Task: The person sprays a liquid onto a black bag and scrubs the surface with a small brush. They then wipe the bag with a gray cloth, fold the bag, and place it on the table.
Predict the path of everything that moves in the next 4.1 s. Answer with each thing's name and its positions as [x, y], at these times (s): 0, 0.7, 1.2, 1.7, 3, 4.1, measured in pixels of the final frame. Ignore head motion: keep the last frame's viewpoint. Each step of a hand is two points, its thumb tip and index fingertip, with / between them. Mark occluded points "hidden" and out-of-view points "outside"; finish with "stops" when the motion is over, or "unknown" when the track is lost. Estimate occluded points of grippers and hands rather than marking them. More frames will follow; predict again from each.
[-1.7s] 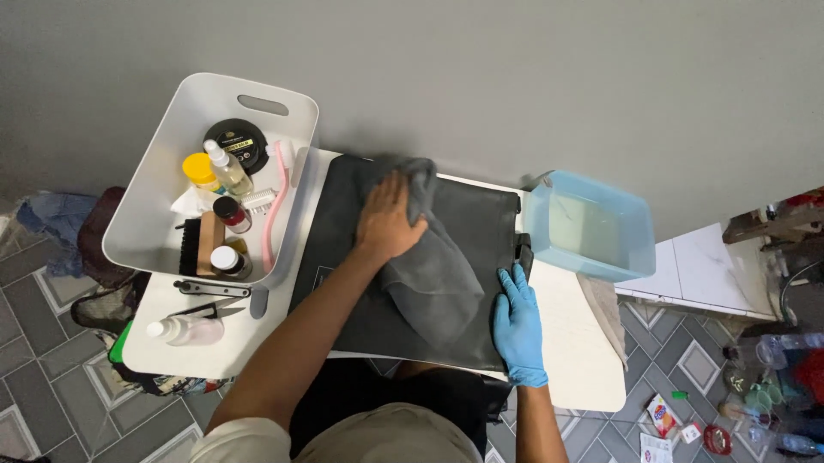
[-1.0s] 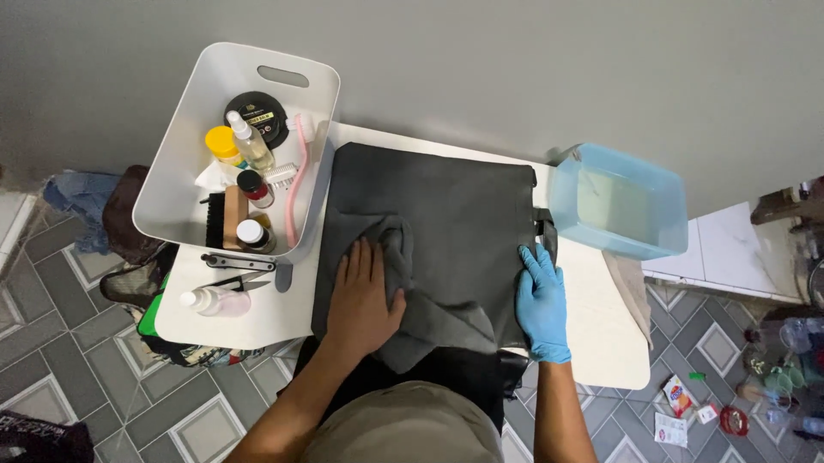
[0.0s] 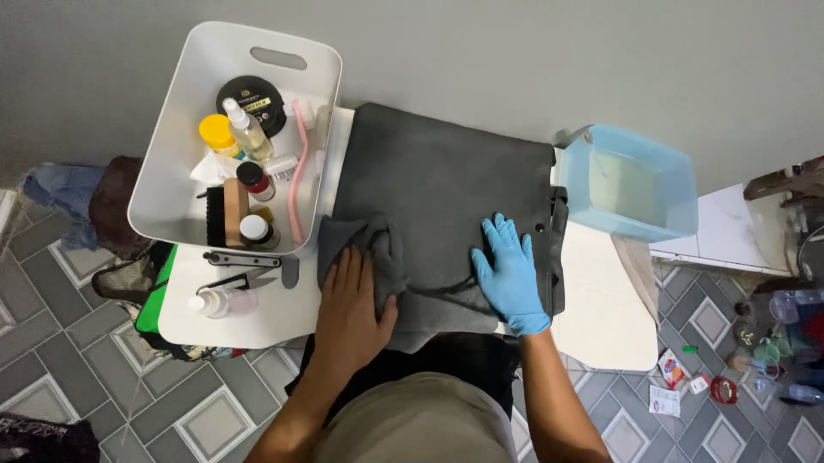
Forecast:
gray cloth: [391, 283] [393, 271] [402, 188] [427, 270] [398, 254] [489, 219]
left hand: [393, 296]/[370, 258] [367, 270]/[377, 258] [380, 273]/[371, 226] [385, 265]/[379, 220] [385, 274]/[377, 220] [400, 262]/[387, 222]
right hand: [475, 252]/[482, 219] [383, 291]/[377, 232] [397, 157]/[404, 129] [424, 280]/[418, 244] [381, 275]/[358, 249] [505, 208]/[511, 182]

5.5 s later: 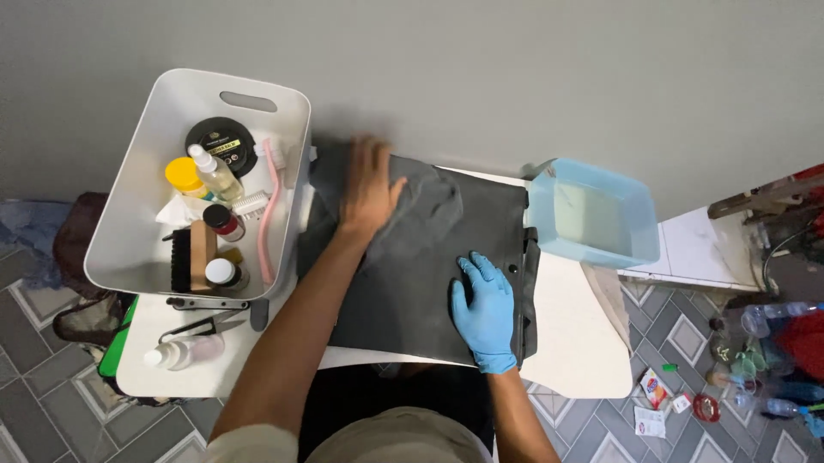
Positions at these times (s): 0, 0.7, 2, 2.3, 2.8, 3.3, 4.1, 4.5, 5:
gray cloth: [386, 208] [377, 263] [462, 221] [462, 258] [404, 291] [430, 206] [431, 297] [419, 211] [475, 264]
left hand: [403, 182]/[387, 150] [411, 276]/[387, 226] [483, 219]/[484, 183] [481, 289]/[489, 271] [391, 294]/[397, 247] [433, 213]/[433, 175] [411, 301]/[421, 263] [430, 211]/[426, 171] [501, 308]/[497, 296]
right hand: [456, 281]/[460, 260] [454, 282]/[458, 262] [478, 286]/[493, 253] [515, 288]/[528, 259] [519, 288]/[519, 274] [511, 283]/[508, 270] [517, 288]/[513, 275] [510, 287]/[508, 273] [511, 292]/[509, 278]

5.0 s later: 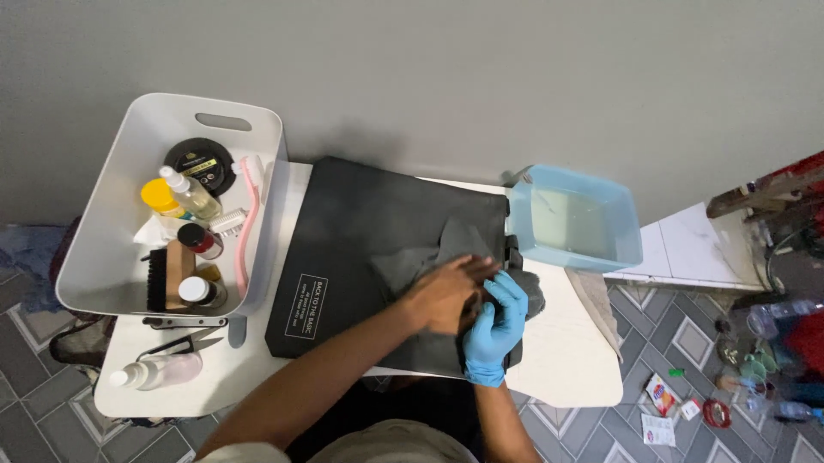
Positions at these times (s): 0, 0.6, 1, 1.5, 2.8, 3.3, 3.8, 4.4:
gray cloth: [456, 273] [406, 302] [370, 220] [361, 248] [470, 222] [457, 271] [408, 315] [365, 223]
left hand: [481, 315]/[479, 304] [406, 319]/[402, 271] [376, 212]/[357, 177] [380, 278]/[335, 236] [490, 245]/[483, 211] [468, 294]/[474, 271] [388, 324]/[388, 277] [375, 226]/[358, 180]
right hand: [488, 299]/[487, 286] [477, 297]/[473, 278] [475, 296]/[469, 278] [472, 293]/[466, 278] [475, 292]/[475, 272] [490, 296]/[497, 270] [485, 291]/[482, 273] [478, 292]/[473, 274]

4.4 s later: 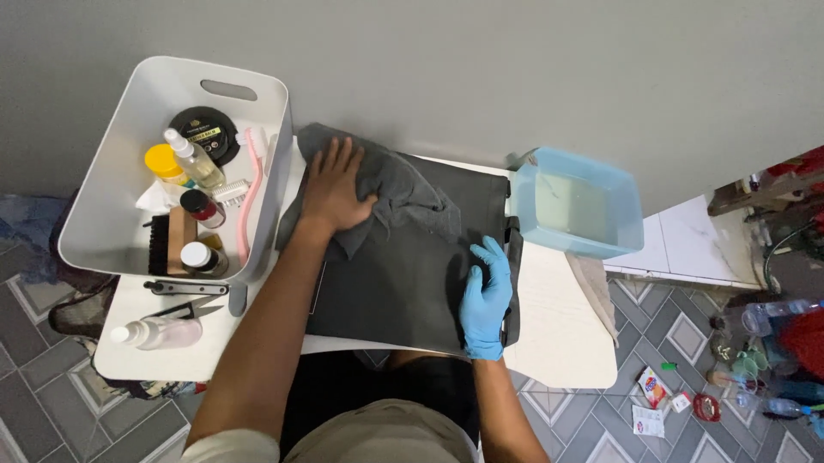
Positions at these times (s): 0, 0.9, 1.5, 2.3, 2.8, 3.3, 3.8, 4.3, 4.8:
gray cloth: [367, 195] [441, 285] [387, 286] [451, 264] [431, 285] [359, 185] [314, 244] [406, 304] [413, 197]
left hand: [378, 199]/[361, 152] [452, 303]/[459, 273] [353, 280]/[357, 243] [366, 284]/[356, 246] [369, 289]/[359, 249] [353, 286]/[354, 258] [327, 285]/[334, 267] [320, 275]/[326, 257] [318, 272]/[325, 256]
right hand: [478, 266]/[474, 248] [483, 265]/[479, 244] [375, 320]/[385, 257] [460, 276]/[464, 244] [445, 288]/[446, 261] [351, 198]/[354, 172] [308, 277]/[292, 261] [409, 306]/[398, 285] [407, 191]/[411, 167]

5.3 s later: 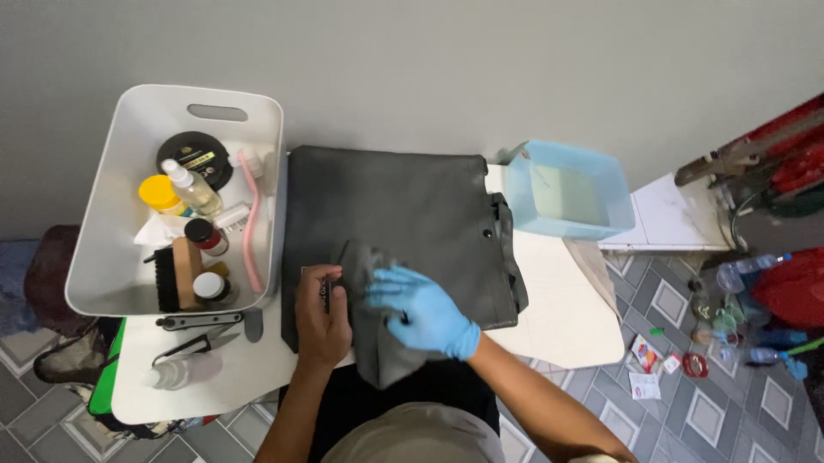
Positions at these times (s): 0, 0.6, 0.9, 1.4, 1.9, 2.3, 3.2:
gray cloth: [386, 311] [541, 323] [580, 326] [570, 319] [561, 321] [582, 331] [582, 331]
black bag: [394, 244] [394, 244] [394, 244] [395, 247] [438, 267] [493, 287] [445, 283]
left hand: [334, 285]/[341, 270] [351, 286]/[348, 276] [462, 334]/[462, 296] [511, 317]/[509, 288] [508, 235]/[517, 208] [460, 275]/[473, 226] [356, 301]/[353, 239]
right hand: [390, 317]/[368, 299] [551, 325]/[552, 299] [606, 337]/[609, 307] [597, 331]/[607, 306] [582, 322]/[591, 294] [518, 309]/[513, 272] [502, 300]/[494, 283]

